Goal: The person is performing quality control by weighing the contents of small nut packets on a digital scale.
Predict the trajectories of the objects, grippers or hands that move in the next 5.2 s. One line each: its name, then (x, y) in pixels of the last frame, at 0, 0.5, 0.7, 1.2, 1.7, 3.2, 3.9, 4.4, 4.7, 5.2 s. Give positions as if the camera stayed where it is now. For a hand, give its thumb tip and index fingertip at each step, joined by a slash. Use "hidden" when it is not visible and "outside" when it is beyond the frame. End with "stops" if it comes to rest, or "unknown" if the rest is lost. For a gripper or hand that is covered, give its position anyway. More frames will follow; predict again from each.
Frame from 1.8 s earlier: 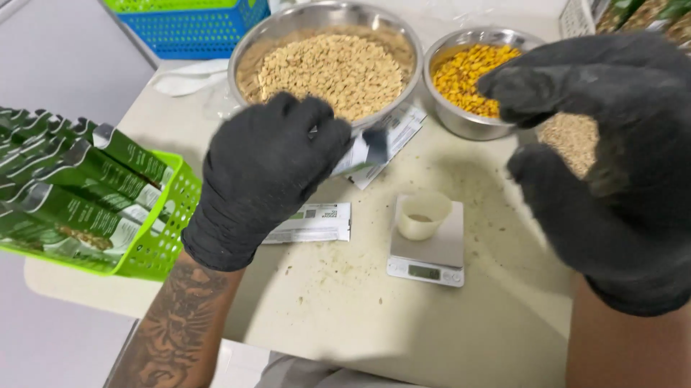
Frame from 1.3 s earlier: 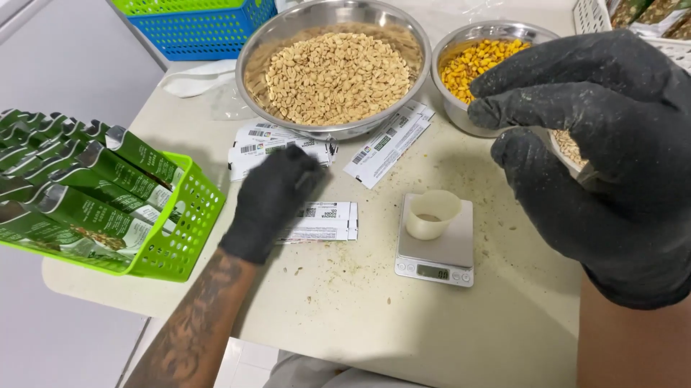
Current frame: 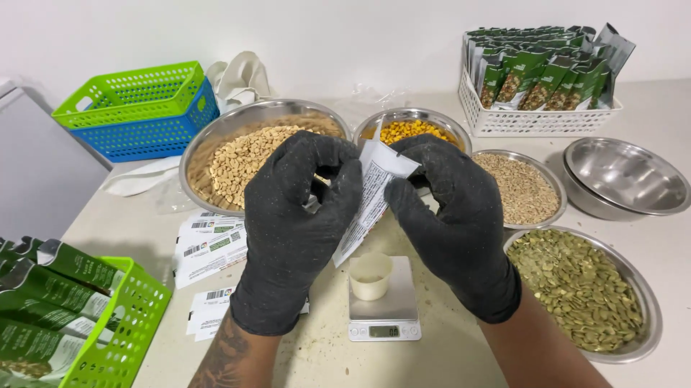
green and white snack packet: (365, 199) (311, 222) (307, 222) (300, 254) hidden (272, 299) (201, 312) stops
green and white snack packet: hidden hidden hidden hidden hidden (229, 250) (229, 250) (190, 259) (189, 258) (307, 231)
left hand: (348, 166)/(350, 170) (358, 209)/(343, 194) (348, 203)/(337, 195) (367, 229)/(336, 208) (349, 224)/(331, 233) (279, 296)/(282, 282) (261, 236)/(253, 231) (255, 235)/(253, 233) (255, 233)/(250, 231) (292, 228)/(288, 223)
right hand: (395, 181)/(397, 155) (354, 199)/(364, 188) (352, 201)/(367, 194) (354, 205)/(353, 190) (368, 210)/(375, 213) (400, 200)/(391, 193) (369, 206)/(365, 204) (372, 209)/(370, 215) (372, 209)/(362, 209) (310, 251)/(329, 225)

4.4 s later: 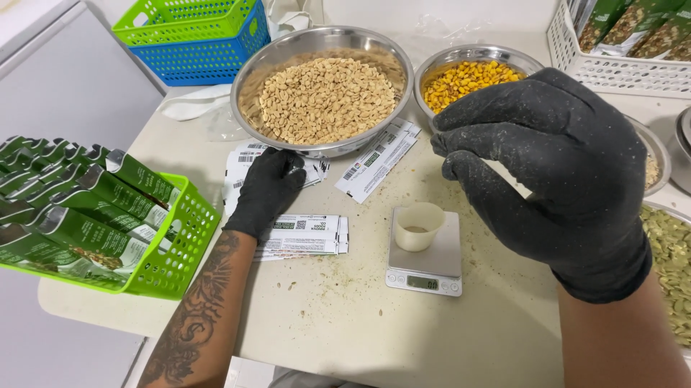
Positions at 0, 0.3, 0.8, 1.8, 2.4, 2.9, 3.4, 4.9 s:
green and white snack packet: (240, 185) (238, 185) (373, 165) (478, 107) (432, 179) (470, 155) (450, 145) (454, 125)
left hand: (301, 172)/(299, 169) (301, 169)/(296, 167) (347, 165)/(343, 159) (439, 108)/(442, 97) (426, 152)/(398, 147) (438, 138)/(422, 148) (446, 146)/(432, 119) (418, 97)/(420, 101)
right hand: (458, 145)/(452, 153) (459, 145)/(444, 145) (369, 189)/(393, 163) (471, 123)/(474, 98) (429, 138)/(431, 114) (455, 134)/(458, 120) (437, 134)/(445, 116) (469, 135)/(480, 99)

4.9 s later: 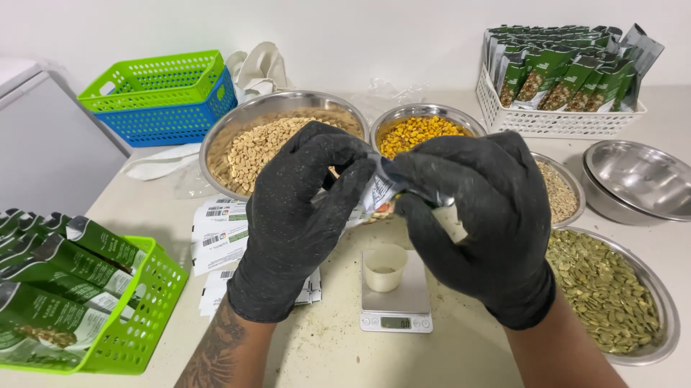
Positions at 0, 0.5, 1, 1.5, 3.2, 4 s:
green and white snack packet: (375, 195) (369, 179) (373, 168) (390, 138) (281, 264) (267, 272)
stack of flat empty packets: (243, 292) (243, 292) (243, 292) (243, 292) (267, 271) (253, 278)
left hand: (363, 161)/(365, 163) (354, 151)/(353, 160) (359, 149)/(346, 159) (348, 169)/(362, 123) (264, 291)/(271, 263) (264, 294)/(268, 267)
right hand: (406, 189)/(409, 162) (395, 167)/(408, 153) (380, 172)/(396, 161) (437, 136)/(438, 137) (392, 248)/(371, 232) (306, 280)/(289, 265)

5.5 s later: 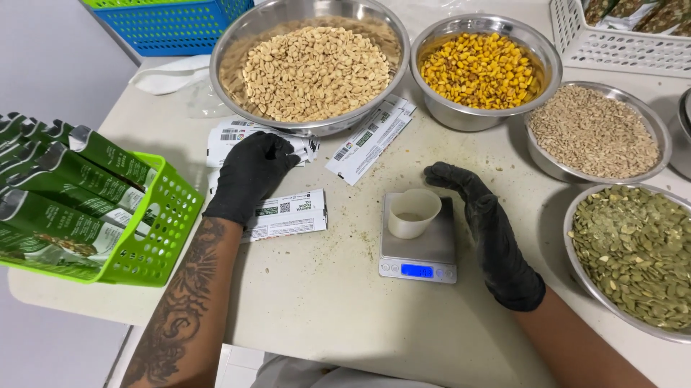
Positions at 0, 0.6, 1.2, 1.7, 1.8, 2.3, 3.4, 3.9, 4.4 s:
green and white snack packet: (259, 154) (323, 155) (418, 114) (418, 136) (429, 140) (440, 134) (418, 165) (445, 141) (445, 207)
left hand: (292, 158)/(290, 151) (342, 156)/(336, 152) (450, 100)/(447, 61) (432, 99)/(426, 94) (426, 99)/(417, 99) (407, 120)/(386, 125) (427, 168)/(391, 158) (442, 128)/(450, 118) (450, 124)/(451, 133)
right hand: (472, 185)/(435, 170) (393, 204)/(397, 164) (435, 115)/(446, 116) (435, 116)/(450, 125) (442, 117)/(454, 109) (487, 111)/(442, 83) (443, 138)/(447, 134) (476, 130)/(474, 121) (495, 135)/(487, 175)

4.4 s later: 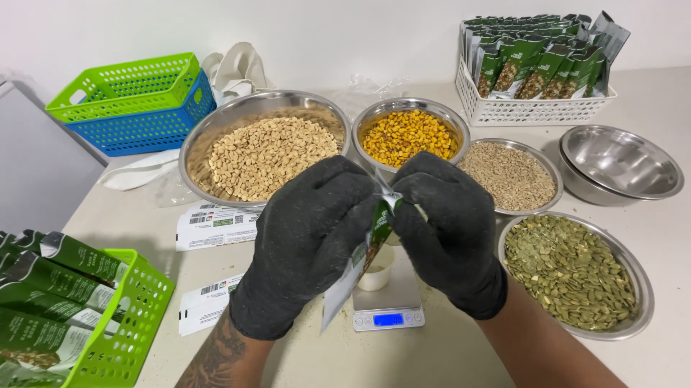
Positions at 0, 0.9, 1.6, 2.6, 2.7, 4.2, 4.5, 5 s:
green and white snack packet: hidden hidden (258, 281) (219, 294) stops
green and white snack packet: (217, 230) (217, 230) (217, 230) (321, 218) (343, 191) (360, 204) (370, 211) (387, 226)
left hand: (368, 194)/(375, 198) (343, 167)/(346, 156) (274, 275)/(269, 270) (309, 229)/(309, 216) (332, 212)/(330, 192) (373, 189)/(373, 183) (375, 213)/(371, 184) (384, 212)/(367, 227)
right hand: (397, 198)/(405, 224) (351, 226)/(385, 223) (400, 249)/(393, 232) (345, 257)/(354, 224) (345, 224)/(350, 202) (379, 200)/(391, 170) (377, 199)/(383, 182) (405, 202)/(402, 194)

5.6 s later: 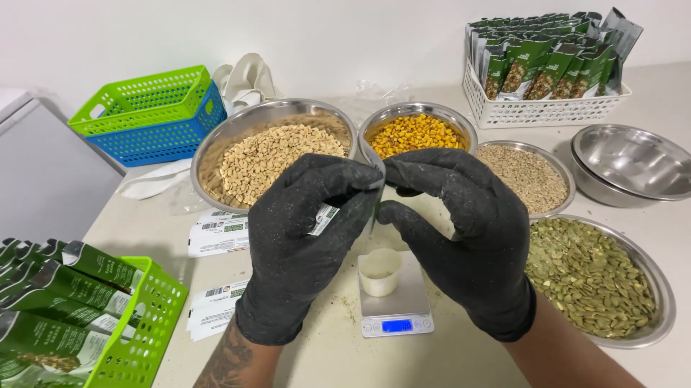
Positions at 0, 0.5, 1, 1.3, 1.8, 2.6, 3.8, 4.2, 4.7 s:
green and white snack packet: (362, 199) (368, 217) (369, 267) (364, 255) (365, 191) (365, 226) (352, 207) (247, 291) (263, 295)
left hand: (367, 190)/(368, 179) (380, 211)/(376, 197) (369, 208)/(376, 209) (385, 205)/(392, 195) (353, 174)/(352, 173) (358, 186)/(356, 192) (328, 190)/(334, 186) (280, 285)/(276, 281) (268, 240)/(262, 225)
right hand: (380, 202)/(394, 170) (393, 202)/(400, 199) (405, 191)/(406, 204) (415, 195)/(419, 222) (410, 215)/(410, 184) (425, 203)/(412, 226) (439, 187)/(452, 191) (432, 247)/(427, 238) (439, 239)/(432, 233)

